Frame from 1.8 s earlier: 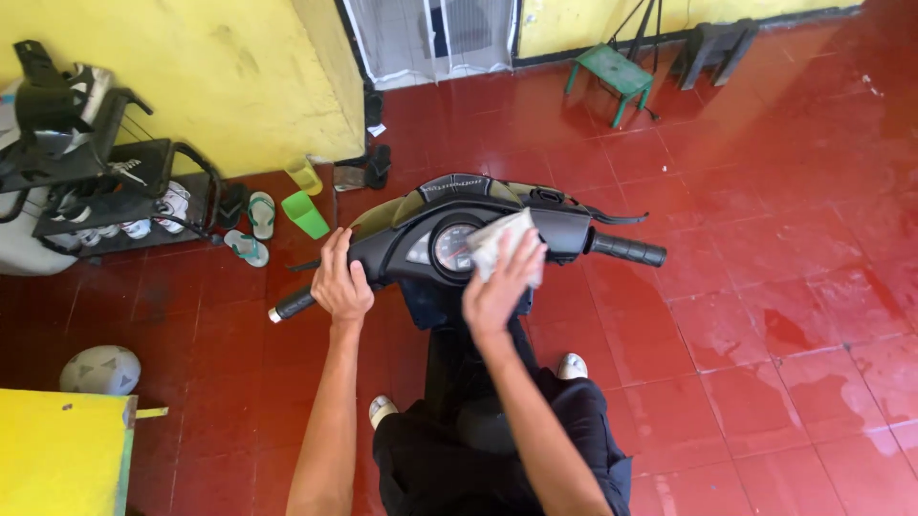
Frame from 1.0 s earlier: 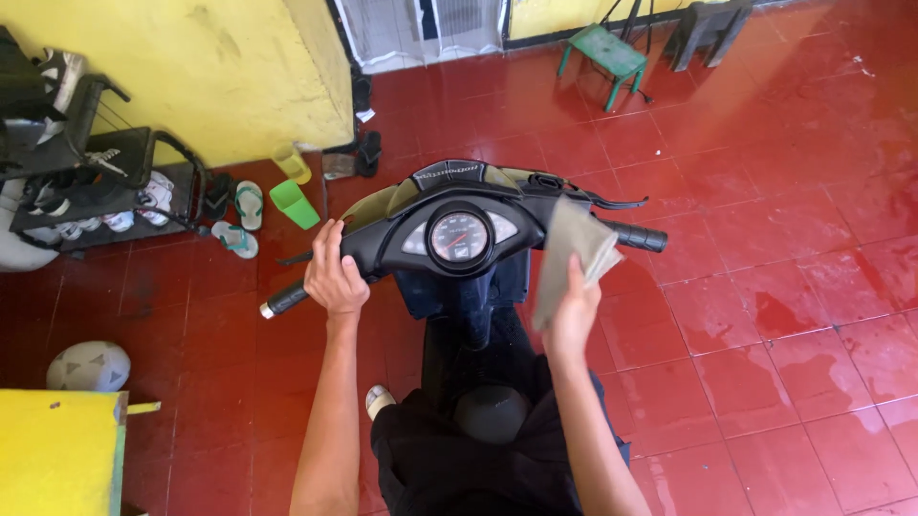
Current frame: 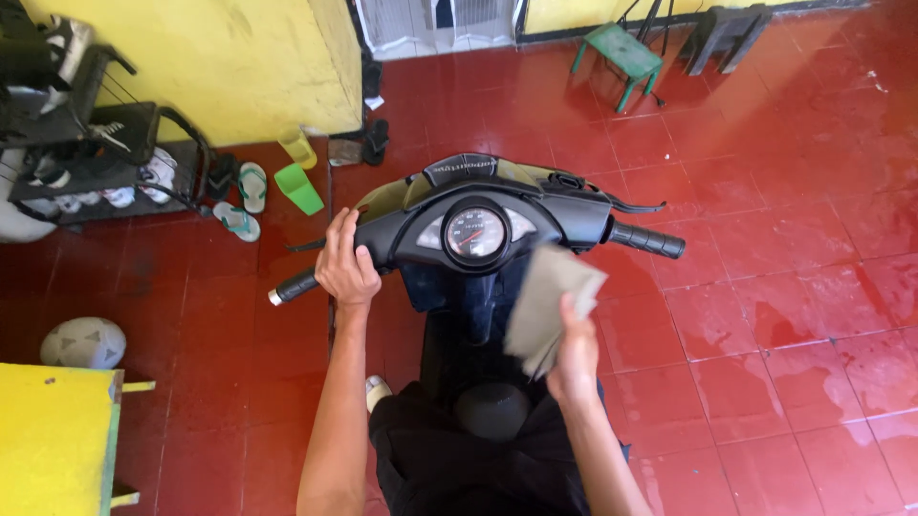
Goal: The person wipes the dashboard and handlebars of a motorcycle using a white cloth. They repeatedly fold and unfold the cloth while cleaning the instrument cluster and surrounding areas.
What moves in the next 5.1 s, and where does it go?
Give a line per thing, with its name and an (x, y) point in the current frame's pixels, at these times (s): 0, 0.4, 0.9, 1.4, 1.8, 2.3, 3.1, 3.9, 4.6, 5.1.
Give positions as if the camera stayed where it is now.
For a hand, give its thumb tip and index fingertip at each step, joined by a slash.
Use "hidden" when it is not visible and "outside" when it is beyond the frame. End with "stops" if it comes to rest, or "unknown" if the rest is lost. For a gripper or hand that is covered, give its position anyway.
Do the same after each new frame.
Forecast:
white folded cloth: (551, 307) (523, 230) (433, 262) (446, 335) (590, 259) (509, 257) (438, 354) (367, 241) (424, 270) (504, 273)
left hand: (363, 246)/(358, 209) (365, 247)/(359, 207) (354, 244)/(354, 209) (356, 244)/(355, 209) (362, 247)/(359, 210) (365, 244)/(359, 203) (407, 365)/(422, 343) (381, 239)/(371, 224) (448, 294)/(438, 254) (503, 290)/(469, 251)
right hand: (563, 290)/(561, 290) (497, 253)/(487, 203) (424, 285)/(387, 258) (459, 322)/(459, 316) (562, 270)/(586, 253) (491, 289)/(491, 241) (454, 349)/(451, 355) (528, 310)/(512, 296) (527, 279)/(502, 257) (519, 261)/(508, 244)

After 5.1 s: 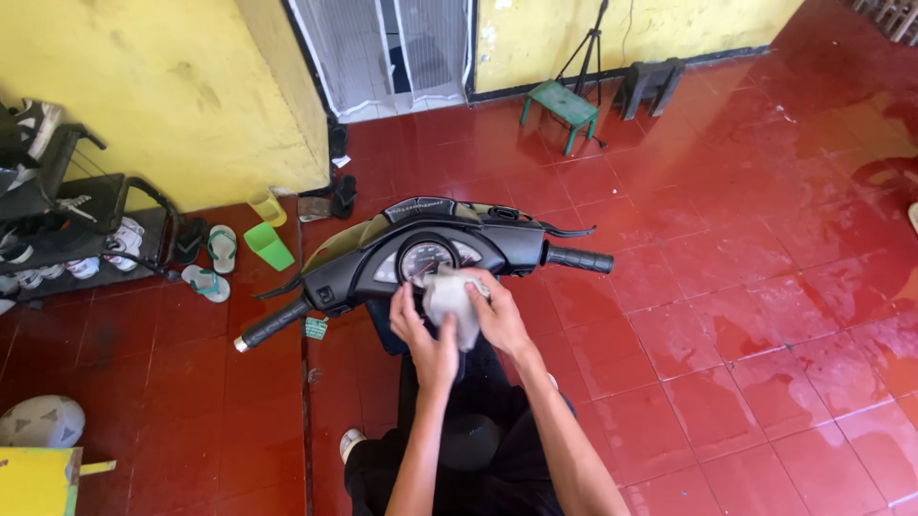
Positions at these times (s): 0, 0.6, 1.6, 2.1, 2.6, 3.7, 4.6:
white folded cloth: (453, 301) (506, 280) (470, 329) (526, 294) (458, 214) (543, 200) (442, 292)
left hand: (454, 317)/(420, 283) (504, 303)/(500, 271) (462, 278)/(439, 246) (446, 278)/(429, 246) (442, 285)/(426, 245) (445, 287)/(423, 249) (444, 290)/(419, 250)
right hand: (466, 288)/(455, 273) (504, 294)/(529, 274) (477, 332)/(480, 322) (513, 309)/(533, 288) (433, 210)/(443, 207) (559, 201)/(562, 202) (432, 319)/(450, 292)

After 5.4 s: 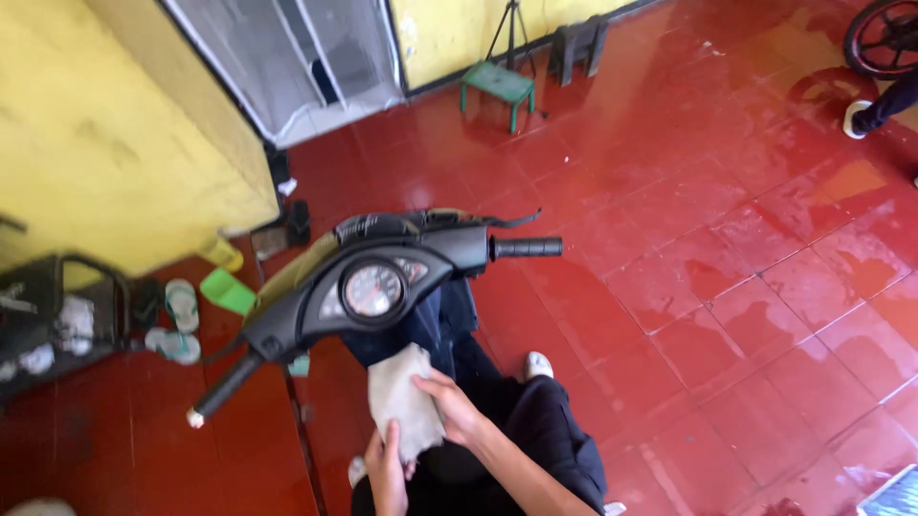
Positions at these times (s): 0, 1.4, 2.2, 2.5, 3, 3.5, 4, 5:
white folded cloth: (404, 400) (422, 378) (411, 348) (423, 410) (333, 325) (376, 391) (327, 371) (260, 347)
left hand: (394, 422)/(405, 425) (347, 317)/(322, 290) (364, 363)/(352, 337) (430, 406)/(413, 389) (367, 338)/(344, 318) (351, 389)/(341, 382) (293, 386)/(296, 373) (272, 346)/(259, 333)
right hand: (418, 381)/(404, 374) (434, 360)/(428, 356) (414, 337)/(421, 323) (426, 392)/(420, 389) (439, 403)/(429, 386) (451, 390)/(438, 391) (461, 380)/(439, 388) (344, 324)/(337, 291)

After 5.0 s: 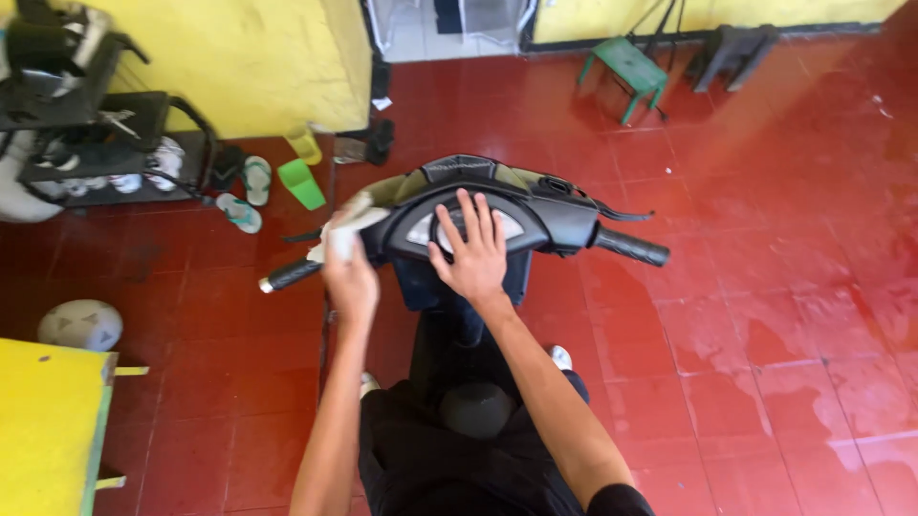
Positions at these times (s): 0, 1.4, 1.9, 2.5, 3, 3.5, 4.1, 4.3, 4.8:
white folded cloth: (349, 228) (464, 275) (451, 218) (499, 222) (490, 223) (445, 259) (461, 346) (427, 355) (242, 208)
left hand: (359, 231)/(353, 215) (395, 245)/(385, 223) (389, 210)/(385, 187) (388, 209)/(386, 187) (392, 211)/(386, 188) (388, 210)/(385, 187) (419, 340)/(441, 329) (431, 361)/(437, 337) (280, 214)/(265, 201)
right hand: (427, 238)/(436, 204) (464, 293)/(461, 282) (431, 230)/(416, 219) (491, 215)/(482, 199) (485, 251)/(477, 201) (463, 288)/(416, 264) (472, 332)/(462, 335) (431, 356)/(428, 345) (443, 242)/(446, 212)

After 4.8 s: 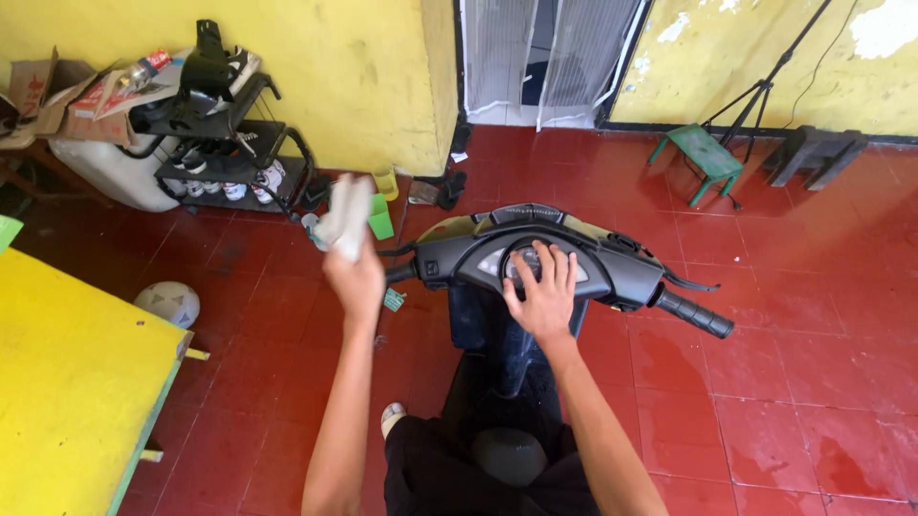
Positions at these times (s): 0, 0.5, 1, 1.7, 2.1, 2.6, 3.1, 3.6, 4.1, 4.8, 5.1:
white folded cloth: (346, 216) (452, 236) (393, 245) (402, 185) (451, 229) (406, 207) (458, 278) (526, 332) (427, 248) (451, 335) (501, 264)
left hand: (374, 227)/(364, 214) (461, 244)/(464, 223) (385, 229)/(384, 228) (409, 208)/(406, 187) (455, 236)/(459, 219) (410, 209)/(406, 215) (437, 250)/(447, 250) (380, 265)/(377, 265) (385, 266)/(387, 252) (386, 255)/(379, 268) (393, 259)/(381, 270)
right hand: (503, 277)/(512, 250) (503, 279)/(512, 249) (505, 277)/(513, 249) (512, 277)/(515, 250) (510, 278)/(513, 252) (509, 280)/(512, 253) (524, 289)/(507, 270) (522, 355)/(520, 340) (412, 265)/(405, 247) (461, 329)/(459, 331) (475, 288)/(480, 265)

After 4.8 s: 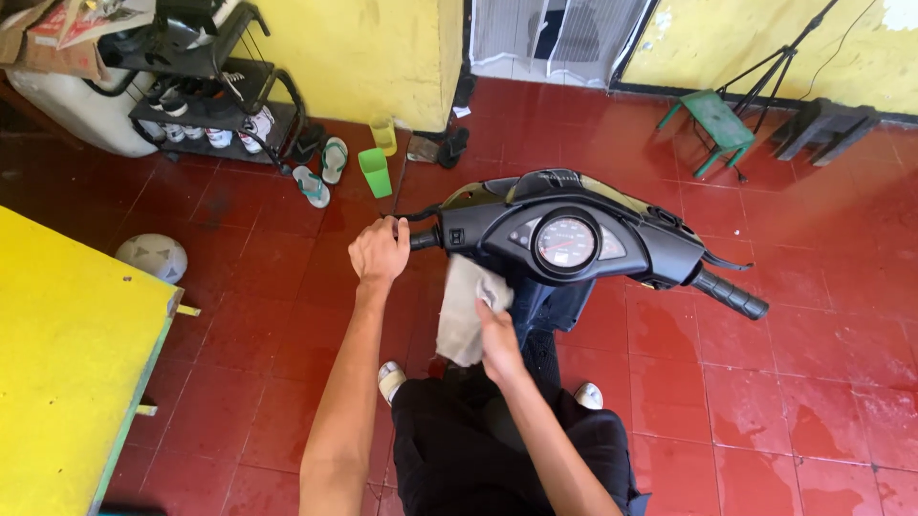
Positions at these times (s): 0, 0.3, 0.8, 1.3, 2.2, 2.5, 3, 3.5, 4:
white folded cloth: (470, 308) (535, 239) (480, 279) (494, 282) (560, 301) (594, 272) (655, 321) (582, 297) (604, 294)
left hand: (403, 222)/(394, 235) (413, 226)/(397, 238) (413, 226)/(400, 239) (412, 227)/(398, 240) (405, 225)/(392, 236) (408, 225)/(394, 236) (434, 228)/(430, 213) (580, 273)/(575, 220) (581, 266)/(569, 214)
right hand: (482, 303)/(478, 304) (507, 262)/(513, 238) (471, 297)/(469, 255) (518, 265)/(541, 242) (589, 299)/(578, 293) (624, 292)/(609, 278) (639, 308)/(630, 311) (601, 296)/(586, 292) (637, 296)/(621, 287)

